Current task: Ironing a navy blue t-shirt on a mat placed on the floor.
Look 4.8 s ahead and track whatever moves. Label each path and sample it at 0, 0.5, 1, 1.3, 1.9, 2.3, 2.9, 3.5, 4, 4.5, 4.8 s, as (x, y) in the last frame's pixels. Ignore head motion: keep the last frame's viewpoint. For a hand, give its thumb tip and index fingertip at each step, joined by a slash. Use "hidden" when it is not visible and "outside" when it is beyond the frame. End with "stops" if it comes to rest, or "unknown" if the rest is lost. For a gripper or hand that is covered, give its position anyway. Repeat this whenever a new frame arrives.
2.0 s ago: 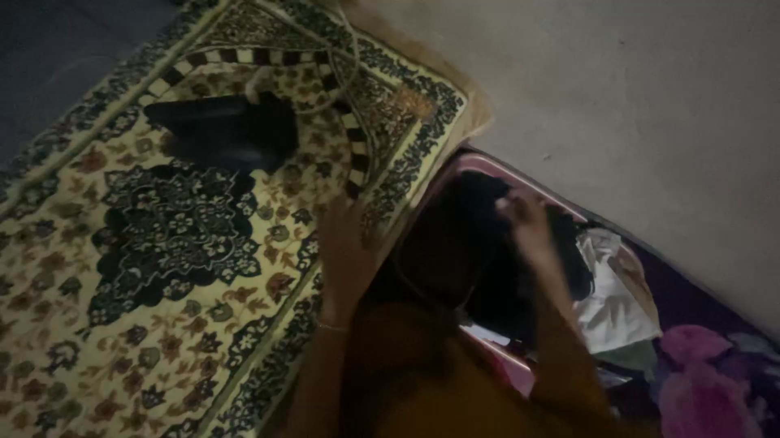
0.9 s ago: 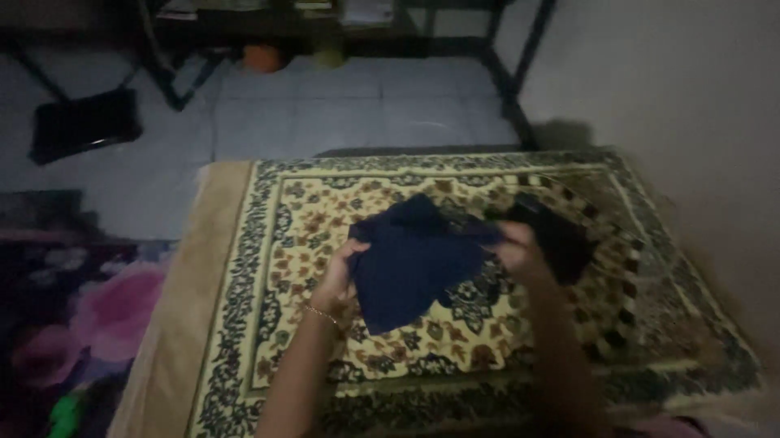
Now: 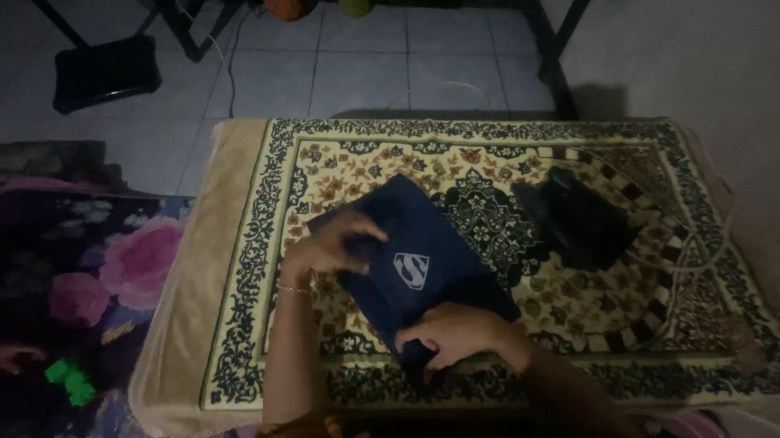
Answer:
navy blue t-shirt: (414, 274) (424, 289) (587, 221) (637, 193) (454, 260) (438, 265) (446, 244) (464, 259) stops
black corded clothes iron: (578, 219) (578, 219) (578, 219) (578, 219) (578, 219) (578, 219) (578, 219) (580, 211) (593, 209) (598, 219) (475, 300)
left hand: (361, 260)/(377, 229) (370, 210)/(377, 201) (484, 66)/(498, 0) (491, 31)/(538, 0) (338, 203)/(344, 187) (342, 208)/(333, 188) (418, 329)/(412, 308) (460, 300)/(448, 288) (368, 213)/(349, 190) (356, 203)/(349, 193) (351, 205)/(347, 194)
right hand: (429, 377)/(407, 350) (497, 251)/(497, 242) unknown

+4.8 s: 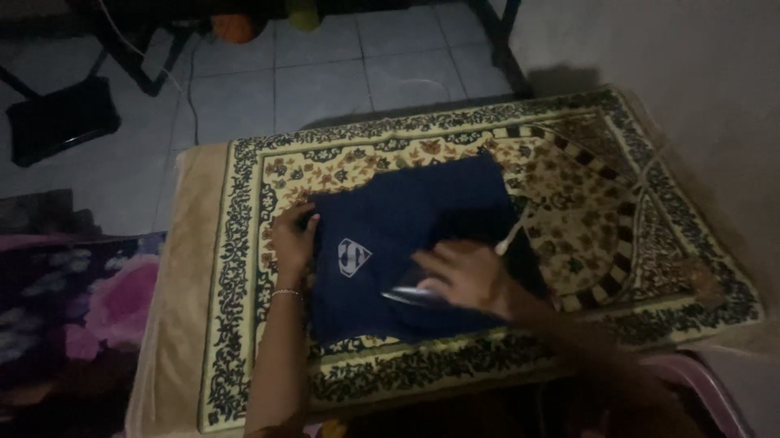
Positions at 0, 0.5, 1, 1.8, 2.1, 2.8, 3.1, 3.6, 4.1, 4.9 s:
black corded clothes iron: (441, 286) (456, 277) (450, 228) (411, 292) (384, 282) (451, 288) (496, 239) (448, 191) (422, 216) (367, 214)
left hand: (316, 214)/(309, 204) (309, 244)/(296, 228) (315, 319)/(271, 271) (314, 330)/(283, 282) (313, 325)/(289, 277) (370, 276)/(369, 239) (402, 283)/(392, 242) (306, 209)/(292, 203) (304, 217)/(295, 217) (298, 215)/(292, 212)
right hand: (429, 273)/(427, 244) (437, 276)/(443, 249) (422, 223)/(443, 197) (382, 296)/(390, 260) (359, 290)/(369, 258) (422, 287)/(440, 260) (471, 225)/(498, 197) (419, 186)/(437, 155) (395, 224)/(402, 188) (341, 220)/(346, 183)

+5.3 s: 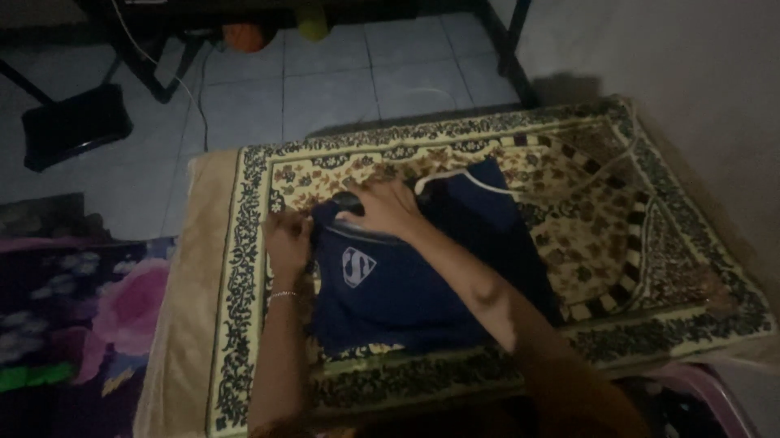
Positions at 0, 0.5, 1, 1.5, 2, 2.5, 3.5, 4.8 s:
black corded clothes iron: (370, 219) (502, 196) (440, 202) (498, 199) (436, 248) (373, 230) (374, 315) (518, 312)
left hand: (309, 220)/(304, 218) (313, 216)/(292, 207) (378, 234)/(362, 200) (377, 232)/(361, 198) (333, 269)/(309, 260) (330, 303)/(314, 296) (322, 339)/(291, 328) (398, 315)/(384, 278)
right hand: (341, 222)/(347, 183) (466, 177)/(490, 161) (408, 190)/(429, 163) (466, 181)/(487, 166) (406, 246)/(422, 214) (346, 226)/(360, 188) (352, 323)/(356, 283) (499, 329)/(504, 304)

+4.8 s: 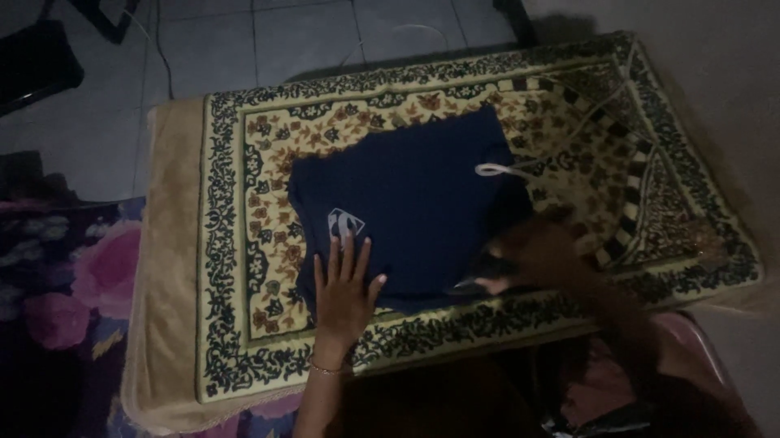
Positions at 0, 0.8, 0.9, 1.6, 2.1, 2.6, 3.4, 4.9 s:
black corded clothes iron: (506, 270) (518, 262) (500, 275) (500, 269) (427, 276) (499, 227) (431, 247) (434, 257)
left hand: (383, 276)/(367, 238) (382, 275)/(366, 238) (383, 275)/(366, 239) (380, 275)/(365, 239) (355, 265)/(327, 233) (355, 267)/(327, 236) (342, 267)/(298, 239) (389, 273)/(349, 232)
right hand: (486, 287)/(492, 262) (501, 274)/(515, 243) (484, 285)/(496, 251) (485, 273)/(500, 237) (405, 282)/(426, 246) (480, 229)/(514, 203) (395, 247)/(418, 223) (410, 258)/(435, 225)

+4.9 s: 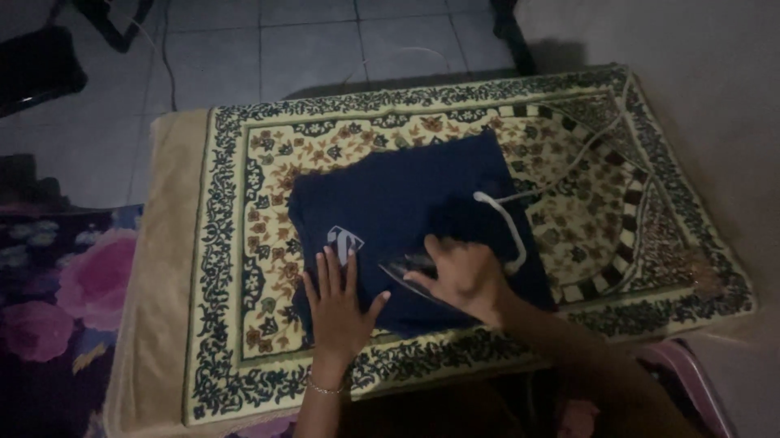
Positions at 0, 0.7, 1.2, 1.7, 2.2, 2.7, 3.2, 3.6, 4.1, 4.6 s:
black corded clothes iron: (434, 277) (381, 206) (353, 196) (352, 195) (461, 194) (410, 240) (453, 207) (416, 241) (453, 220) (432, 238)
left hand: (388, 291)/(348, 249) (290, 193)/(278, 197) (289, 200)/(281, 197) (291, 200)/(281, 198) (300, 192)/(276, 201) (298, 192)/(287, 195) stops
right hand: (410, 277)/(435, 245) (357, 213)/(359, 168) (331, 207)/(331, 159) (329, 202)/(333, 154) (431, 187)/(459, 156) (387, 246)/(400, 206) (423, 203)/(446, 175) (394, 247)/(407, 210) (429, 219)/(447, 181) (415, 245)/(423, 205)

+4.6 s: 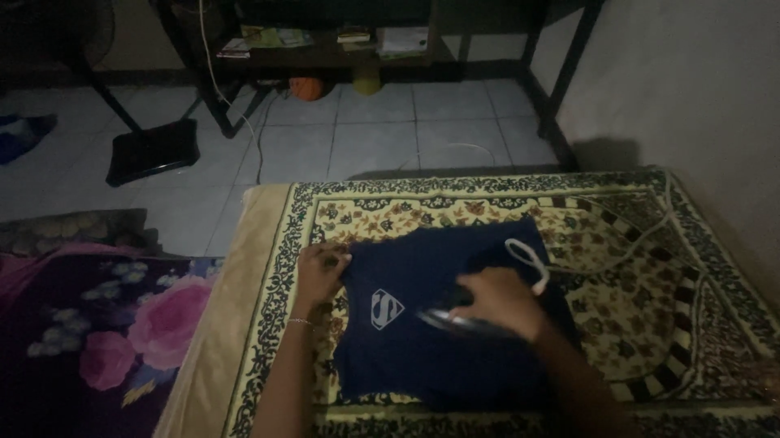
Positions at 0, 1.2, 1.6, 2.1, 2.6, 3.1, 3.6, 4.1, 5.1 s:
black corded clothes iron: (470, 316) (488, 335) (437, 364) (506, 363) (457, 373) (510, 352) (487, 361) (487, 349) (523, 301)
right hand: (453, 320)/(463, 282) (476, 344)/(476, 311) (427, 379)/(427, 339) (499, 375)/(502, 334) (442, 383)/(453, 347) (491, 360)/(501, 326) (471, 367)/(487, 343) (472, 363)/(481, 328) (500, 294)/(524, 271)

